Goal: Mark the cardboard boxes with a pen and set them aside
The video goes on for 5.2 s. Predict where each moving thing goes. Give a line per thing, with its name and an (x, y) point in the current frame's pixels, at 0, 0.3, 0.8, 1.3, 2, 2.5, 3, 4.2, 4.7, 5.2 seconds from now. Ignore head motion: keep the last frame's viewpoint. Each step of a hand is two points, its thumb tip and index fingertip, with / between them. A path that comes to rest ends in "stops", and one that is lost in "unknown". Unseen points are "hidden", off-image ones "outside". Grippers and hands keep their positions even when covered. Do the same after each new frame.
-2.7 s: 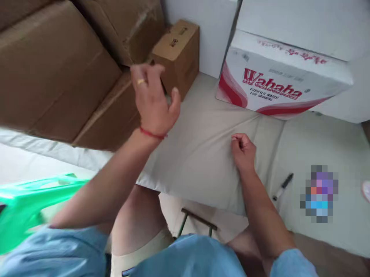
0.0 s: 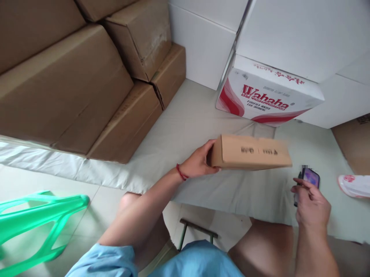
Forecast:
small printed cardboard box: (250, 153) (247, 165) (244, 171) (230, 179) (228, 179) (227, 179) (226, 179) (227, 178) stops
pen with black grip: (320, 188) (336, 190) (289, 162) (274, 168) (263, 163) (263, 160) (261, 162) (266, 161) (279, 167) (275, 192)
left hand: (222, 170)/(224, 144) (215, 166)/(229, 157) (222, 157)/(221, 148) (219, 160)/(221, 153) (219, 158)/(220, 154) (219, 158)/(220, 154) (219, 158)/(221, 154) (219, 158)/(220, 154) (218, 157)/(220, 153) (218, 150)/(217, 151)

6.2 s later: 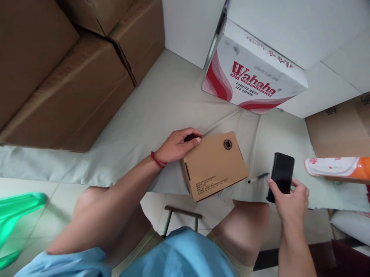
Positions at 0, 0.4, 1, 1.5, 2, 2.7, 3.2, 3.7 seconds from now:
small printed cardboard box: (215, 166) (206, 168) (216, 166) (216, 166) (211, 163) (262, 160) (311, 125) (304, 134)
black smartphone: (281, 177) (233, 162) (262, 172) (282, 185) stops
left hand: (202, 139)/(202, 139) (202, 140)/(203, 140) (202, 140)/(203, 139) (202, 140)/(204, 142) (198, 131)/(199, 139) (186, 119)/(192, 133) (193, 123)/(194, 137) (195, 127)/(194, 138)
right hand: (269, 179)/(287, 180) (221, 172)/(243, 160) (248, 173)/(268, 170) (274, 181)/(284, 184) (228, 158)/(228, 149) (282, 174)/(280, 156) (300, 150)/(326, 129) (319, 131)/(323, 127)

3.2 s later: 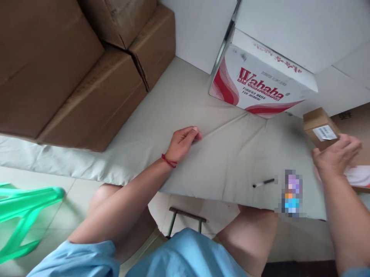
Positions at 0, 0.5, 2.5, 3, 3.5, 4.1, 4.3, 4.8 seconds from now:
small printed cardboard box: (321, 129) (314, 139) stops
plain cardboard box with a corner hole: hidden hidden hidden hidden (221, 194) (232, 217) (244, 225) (225, 226)
right hand: (310, 156)/(339, 135) (331, 136)/(335, 132) (215, 179)/(211, 168) (215, 179)/(211, 167) unknown

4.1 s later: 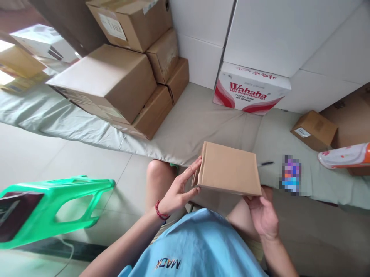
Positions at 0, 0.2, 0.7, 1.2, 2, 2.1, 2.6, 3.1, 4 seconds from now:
plain cardboard box with a corner hole: (228, 173) (235, 175) (222, 175) (214, 175) (226, 168) (221, 172) (233, 169) (219, 172) (230, 155)
left hand: (201, 189)/(202, 161) (202, 198)/(214, 177) (196, 176)/(194, 166) (184, 178)/(178, 168) (180, 177)/(189, 169) (183, 174)/(190, 170) (198, 190)/(196, 168) (190, 179)/(203, 170) (231, 182)/(243, 179)
right hand: (260, 193)/(254, 185) (269, 189)/(259, 183) (245, 202)/(250, 181) (254, 203)/(251, 179) (253, 201)/(258, 185) (250, 203)/(254, 189) (278, 195)/(261, 185) (246, 189)/(241, 181) (261, 164)/(259, 165)

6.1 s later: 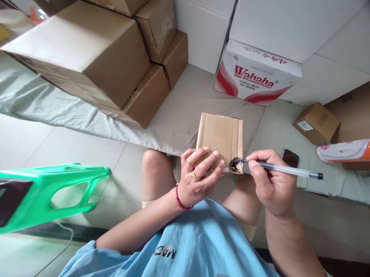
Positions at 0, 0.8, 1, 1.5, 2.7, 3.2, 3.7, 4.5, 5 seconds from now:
plain cardboard box with a corner hole: (220, 142) (221, 142) (221, 142) (221, 142) (229, 144) (240, 144) (244, 149) (235, 150) (225, 158)
pen with black grip: (281, 168) (278, 178) (278, 181) (285, 179) (249, 153) stops
black smartphone: (291, 158) (291, 158) (291, 158) (291, 158) (291, 158) (290, 164) (288, 175) (272, 194) (281, 168)
left hand: (219, 169)/(225, 166) (219, 170)/(226, 166) (219, 170)/(225, 166) (219, 170)/(225, 166) (210, 173)/(202, 153) (216, 172)/(225, 158) (227, 176)/(233, 163) (231, 177)/(236, 166) (212, 182)/(217, 170)
right hand: (250, 160)/(246, 163) (244, 167)/(241, 167) (243, 169)/(239, 171) (250, 169)/(246, 175) (253, 156)/(251, 146) (273, 169)/(293, 173) (273, 179)/(286, 181) (247, 205)/(280, 182) (268, 171)/(284, 169)

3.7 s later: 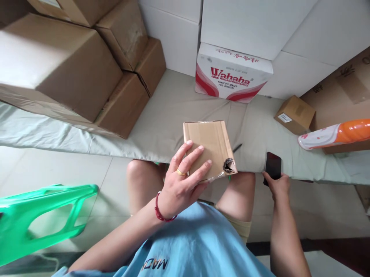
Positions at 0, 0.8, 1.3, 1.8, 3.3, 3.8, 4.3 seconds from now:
plain cardboard box with a corner hole: (209, 150) (205, 149) (195, 158) (164, 148) (271, 103) stops
black smartphone: (272, 167) (241, 192) (265, 161) stops
left hand: (208, 177)/(211, 164) (212, 178)/(214, 166) (194, 186)/(195, 173) (110, 161)/(129, 152) (166, 161)/(165, 157) unknown
right hand: (261, 172)/(274, 173) (230, 203)/(258, 176) (255, 165)/(270, 161) (236, 158)/(242, 153) (284, 115)/(276, 119) (216, 160)/(212, 159) (216, 159)/(212, 158)

